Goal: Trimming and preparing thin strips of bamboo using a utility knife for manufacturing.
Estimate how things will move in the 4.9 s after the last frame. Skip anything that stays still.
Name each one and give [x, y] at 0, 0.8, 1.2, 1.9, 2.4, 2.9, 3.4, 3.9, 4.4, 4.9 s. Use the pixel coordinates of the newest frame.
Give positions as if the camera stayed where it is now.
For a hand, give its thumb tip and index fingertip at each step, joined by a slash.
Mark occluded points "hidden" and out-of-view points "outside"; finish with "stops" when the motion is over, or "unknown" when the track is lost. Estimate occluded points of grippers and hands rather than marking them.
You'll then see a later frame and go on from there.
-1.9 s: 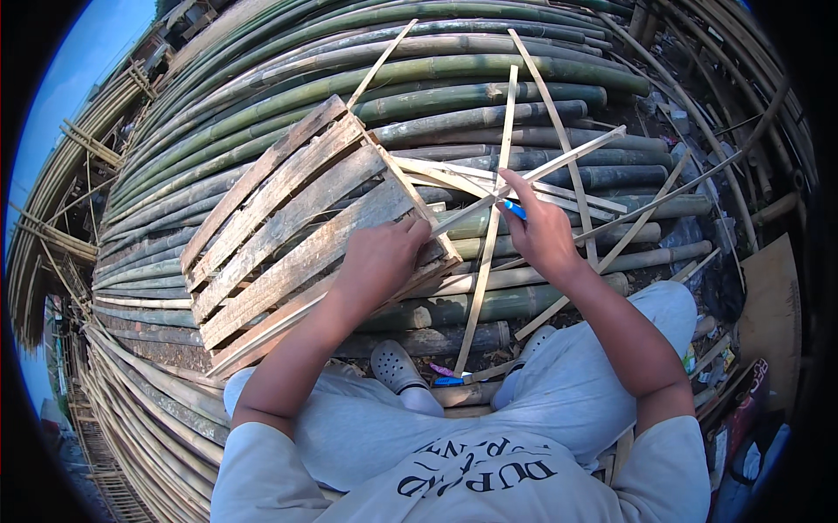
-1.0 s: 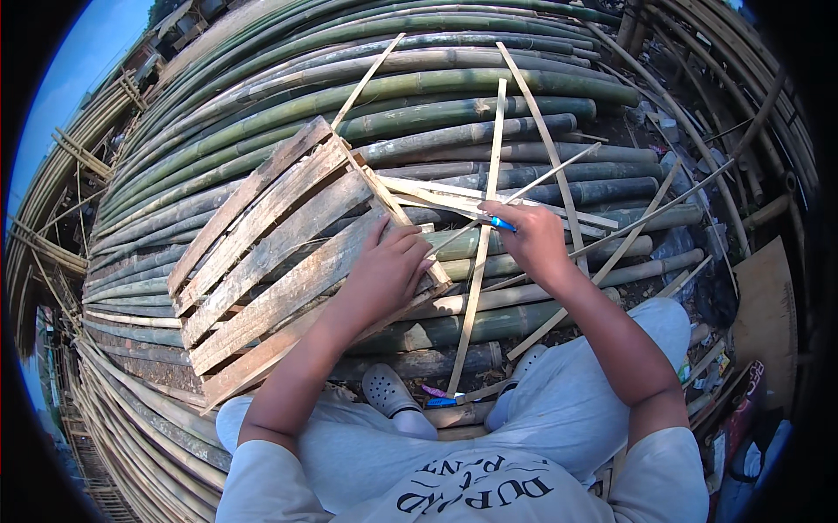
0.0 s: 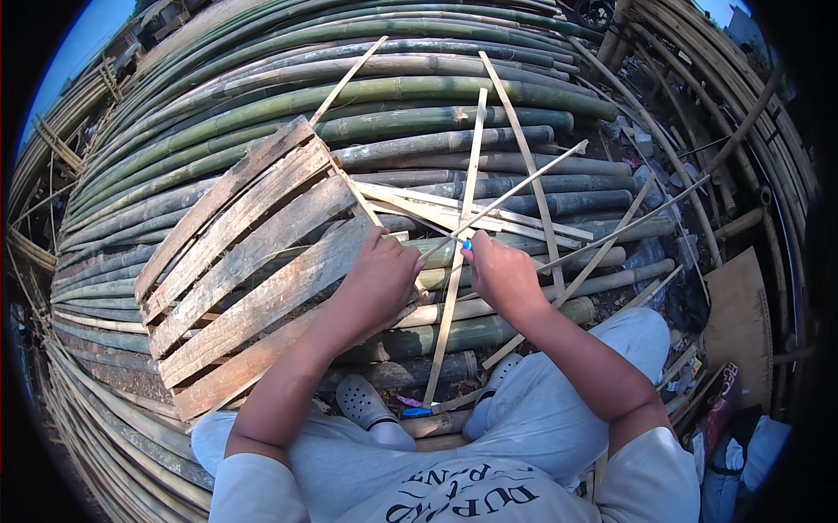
blue-handled knife: [462, 242] [505, 197] [463, 239] [462, 238] [472, 233] [462, 234] [473, 229] [485, 228] [492, 221] [457, 232]
right hand: [463, 257]/[480, 256] [498, 221]/[511, 226] [469, 254]/[484, 254] [468, 253]/[483, 254] [475, 247]/[487, 252] [480, 224]/[488, 249] [492, 215]/[499, 236] [502, 212]/[508, 230] [496, 226]/[509, 244] [453, 244]/[478, 251]

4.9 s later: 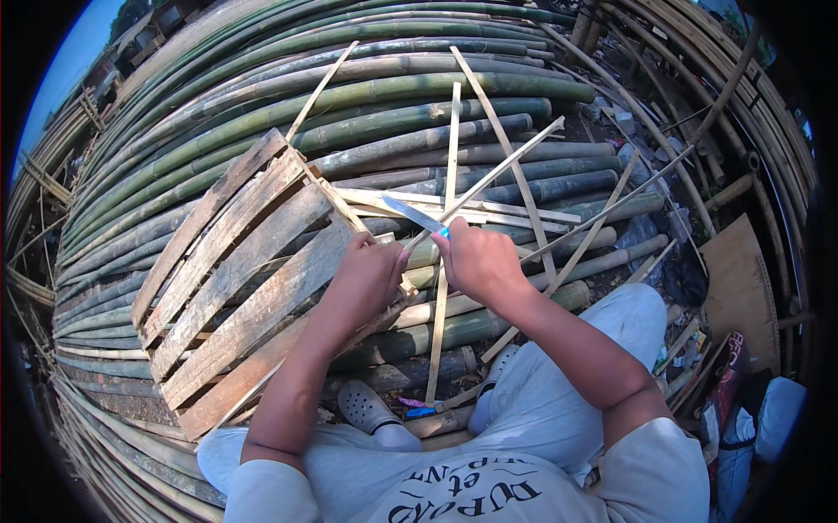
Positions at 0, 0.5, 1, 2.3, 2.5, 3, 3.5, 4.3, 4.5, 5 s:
blue-handled knife: [437, 228] [444, 227] [461, 216] [463, 203] [455, 201] [467, 175] [456, 179] [444, 200] [465, 172] [477, 171]
long thin bamboo strip: [411, 245] [414, 245] [412, 245] [409, 245] [404, 241] [399, 240] stops
left hand: [404, 252]/[396, 271] [407, 252]/[397, 271] [405, 253]/[395, 273] [401, 252]/[391, 269] [398, 249]/[388, 268] [393, 245]/[380, 266] [389, 249]/[375, 270] stops
right hand: [434, 240]/[460, 245] [451, 228]/[472, 239] [461, 225]/[480, 237] [463, 208]/[483, 226] [461, 203]/[479, 221] [466, 194]/[477, 213] [466, 194]/[474, 212] [458, 200]/[471, 218] [463, 187]/[469, 207] [468, 188]/[476, 209]

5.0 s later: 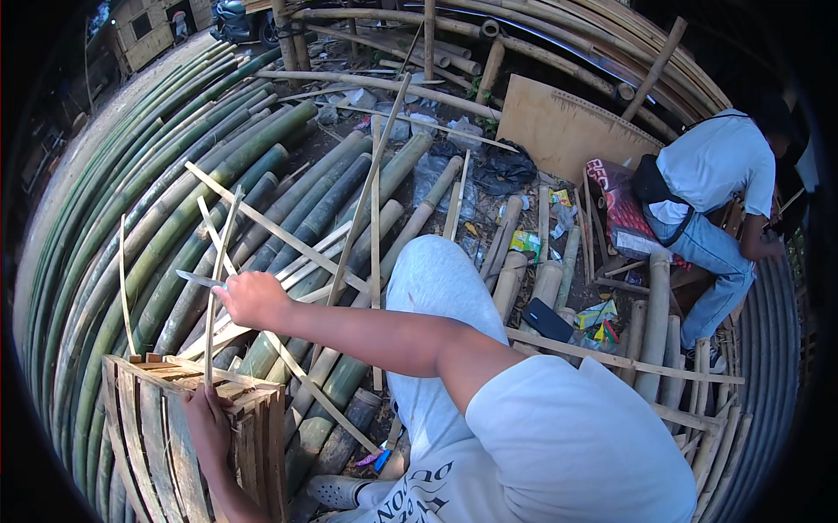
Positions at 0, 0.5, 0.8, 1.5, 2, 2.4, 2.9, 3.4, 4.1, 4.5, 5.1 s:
blue-handled knife: [216, 285] [209, 326] [225, 255] [226, 267] [220, 307] [219, 330] [223, 255] [224, 319] [214, 295] [216, 299] [206, 318]
right hand: [218, 304]/[241, 309] [217, 325]/[242, 323] [229, 278]/[254, 286] [228, 280]/[252, 291] [226, 305]/[251, 311] [225, 320]/[250, 321] [225, 269]/[251, 281] [230, 308]/[253, 305] [216, 303]/[241, 304] [220, 303]/[247, 306] [208, 319]/[234, 318]

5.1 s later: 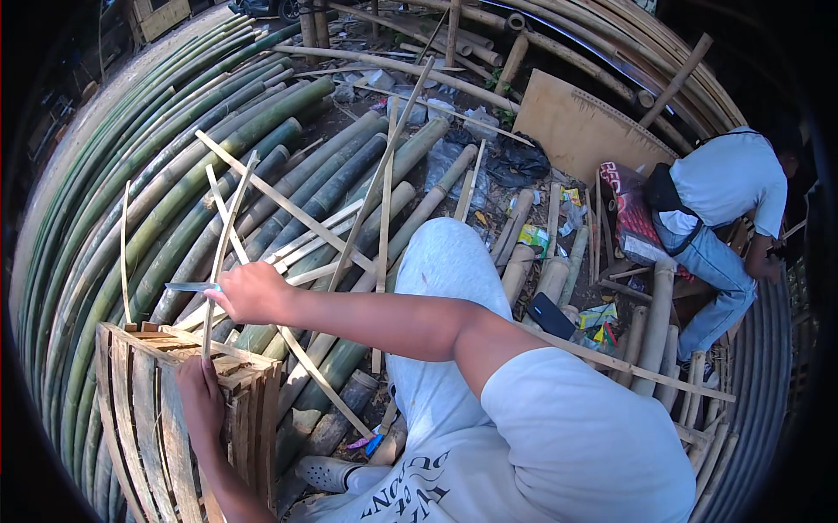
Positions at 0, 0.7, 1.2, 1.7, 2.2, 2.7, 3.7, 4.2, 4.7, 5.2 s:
blue-handled knife: [208, 286] [220, 236] [210, 276] [207, 294] [207, 289] [220, 302] [233, 292] [218, 280] [214, 282] [211, 300]
right hand: [210, 287]/[238, 288] [217, 253]/[242, 264] [214, 271]/[239, 275] [210, 294]/[240, 296] [213, 288]/[241, 291] [219, 310]/[245, 305] [225, 307]/[251, 298] [218, 284]/[248, 284] [213, 294]/[241, 297] [214, 306]/[243, 307]

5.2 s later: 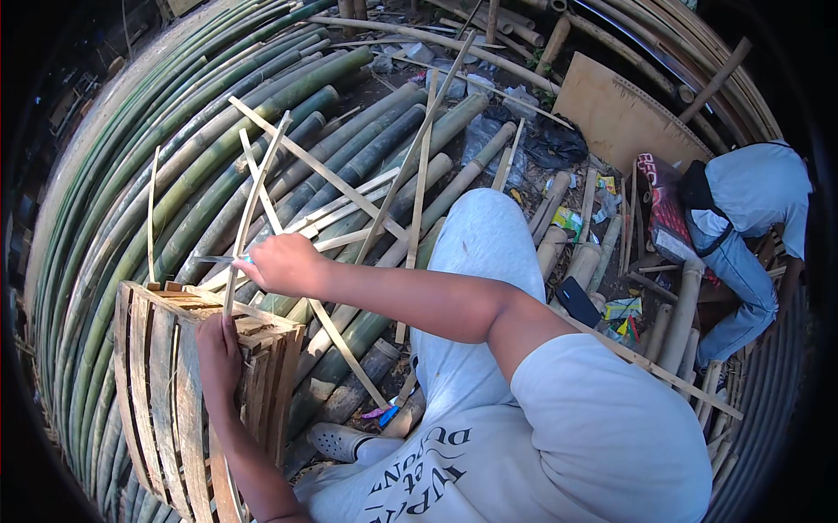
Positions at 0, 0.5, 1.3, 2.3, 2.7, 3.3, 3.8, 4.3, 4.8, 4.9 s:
blue-handled knife: [237, 259] [238, 263] [252, 232] [211, 203] [220, 208] [256, 223] [256, 228] [256, 200] [248, 217] [266, 175]
long thin bamboo strip: [228, 307] [228, 309] [242, 278] [214, 239] [210, 257] [238, 258] stops
left hand: [226, 316]/[228, 334] [229, 316]/[232, 333] [242, 282]/[249, 298] [226, 286]/[222, 272] [216, 304]/[214, 299] [237, 263]/[242, 281] [239, 267]/[246, 291] [238, 260]/[247, 288] stops
right hand: [240, 264]/[269, 267] [239, 270]/[268, 272] [250, 236]/[281, 238] [202, 225]/[226, 192] [207, 241]/[233, 238] [246, 228]/[278, 229] [261, 222]/[291, 220] [255, 210]/[281, 207] [252, 210]/[279, 210] [259, 187]/[286, 192]

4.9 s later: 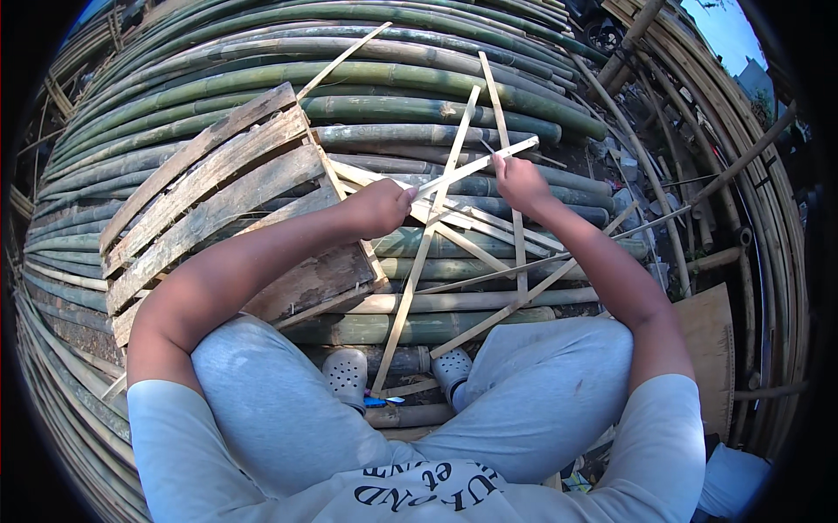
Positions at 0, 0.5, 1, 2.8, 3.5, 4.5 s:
blue-handled knife: [496, 156] [472, 168] [460, 169] [412, 177] [414, 181] [418, 188]
long thin bamboo strip: [420, 191] [415, 191] [417, 190] [403, 180] [408, 189] [405, 188]
left hand: [416, 190]/[395, 217] [412, 188]/[393, 220] [414, 190]/[393, 220] [396, 176]/[383, 205] [403, 188]/[387, 216] [399, 189]/[388, 213]
right hand: [485, 158]/[493, 182] [478, 173]/[488, 196] [471, 174]/[482, 199] [424, 180]/[437, 193] [422, 188]/[434, 196] [423, 192]/[444, 196]

